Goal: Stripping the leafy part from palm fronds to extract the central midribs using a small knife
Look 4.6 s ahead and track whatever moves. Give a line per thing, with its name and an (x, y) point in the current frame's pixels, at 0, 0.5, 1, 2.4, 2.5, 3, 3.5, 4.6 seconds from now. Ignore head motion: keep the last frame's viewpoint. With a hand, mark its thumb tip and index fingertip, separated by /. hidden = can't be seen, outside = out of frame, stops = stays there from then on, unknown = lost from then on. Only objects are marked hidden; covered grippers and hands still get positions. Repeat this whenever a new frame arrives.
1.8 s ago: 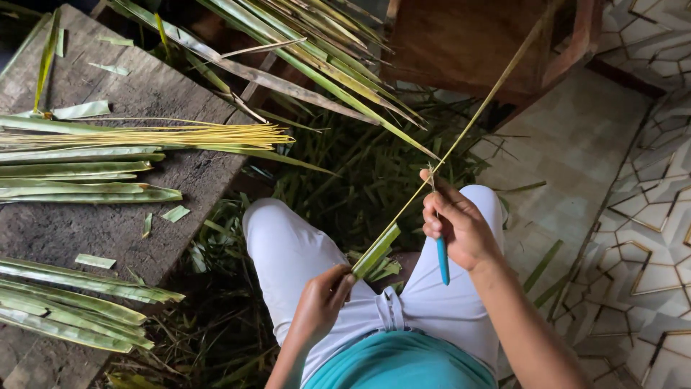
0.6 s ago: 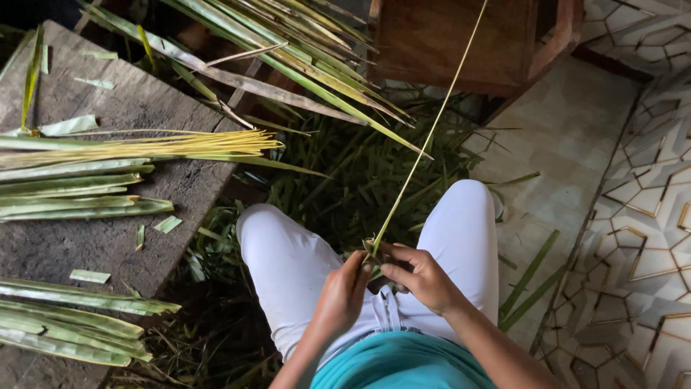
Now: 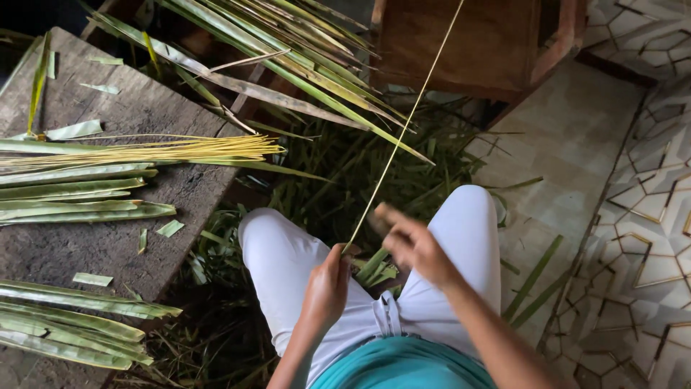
small knife with teal handle: (397, 240) (417, 251) (393, 274) (433, 242) (425, 260) (429, 243) (417, 269) (390, 288)
long thin palm leaf midrib: (395, 151) (425, 161) (395, 150) (439, 170) (431, 164) (431, 169) (398, 214) (413, 154)
left hand: (348, 262)/(355, 253) (347, 269)/(346, 263) (352, 258)/(358, 268) (352, 273)/(352, 268) (356, 275)/(357, 265) (354, 284)/(360, 287) (357, 276)/(363, 292) (361, 269)/(364, 260)
right hand: (388, 243)/(378, 215) (405, 220)/(391, 201) (377, 253)/(360, 231) (427, 214)/(412, 194) (413, 231)/(394, 207) (421, 218)/(403, 201) (404, 243)/(386, 227) (373, 277)/(356, 253)

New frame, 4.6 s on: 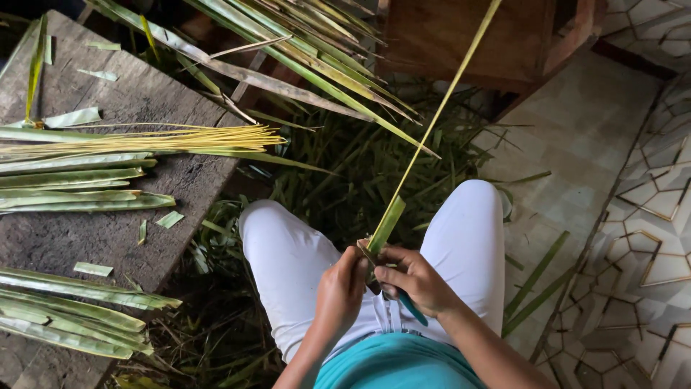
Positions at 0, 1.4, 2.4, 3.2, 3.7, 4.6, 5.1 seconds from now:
small knife with teal handle: (393, 285) (376, 272) (401, 280) (408, 279) (394, 286) (438, 243) (430, 255)
long thin palm leaf midrib: (421, 149) (407, 137) (423, 141) (445, 148) (437, 143) (446, 162) (453, 149)
left hand: (365, 265)/(367, 256) (362, 267)/(366, 261) (360, 266)/(363, 269) (347, 266)/(353, 241) (353, 261)/(355, 242) (352, 277)/(363, 291) (352, 272)/(361, 250)
right hand: (376, 273)/(359, 249) (373, 271)/(362, 240) (383, 263)/(367, 236) (390, 247)/(372, 226) (375, 263)/(361, 241) (430, 214)/(415, 193) (417, 222)/(402, 205)

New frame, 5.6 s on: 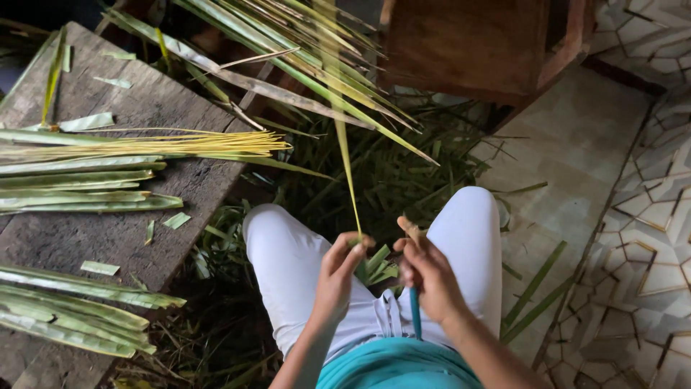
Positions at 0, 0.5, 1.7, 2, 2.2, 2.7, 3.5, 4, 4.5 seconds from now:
small knife with teal handle: (413, 283) (443, 255) (393, 248) (398, 246) (401, 245) (407, 243) (411, 252) (417, 252) (397, 274)
long thin palm leaf midrib: (341, 135) (317, 228) (376, 245) (359, 249) (354, 242) (343, 237) (353, 244) (363, 253) (366, 241)
left hand: (361, 249)/(370, 244) (385, 285)/(383, 285) (370, 261)/(376, 247) (354, 261)/(361, 248) (346, 257)/(352, 244) (341, 250)/(344, 239) (347, 257)/(349, 245) (359, 263)/(363, 250) (364, 248)/(366, 235)
right hand: (411, 246)/(403, 221) (422, 242)/(418, 235) (390, 255)/(381, 232) (400, 211)/(400, 189) (392, 201)/(394, 184) (391, 211)/(385, 189) (401, 220)/(389, 198) (407, 219)/(396, 200) (381, 247)/(373, 221)

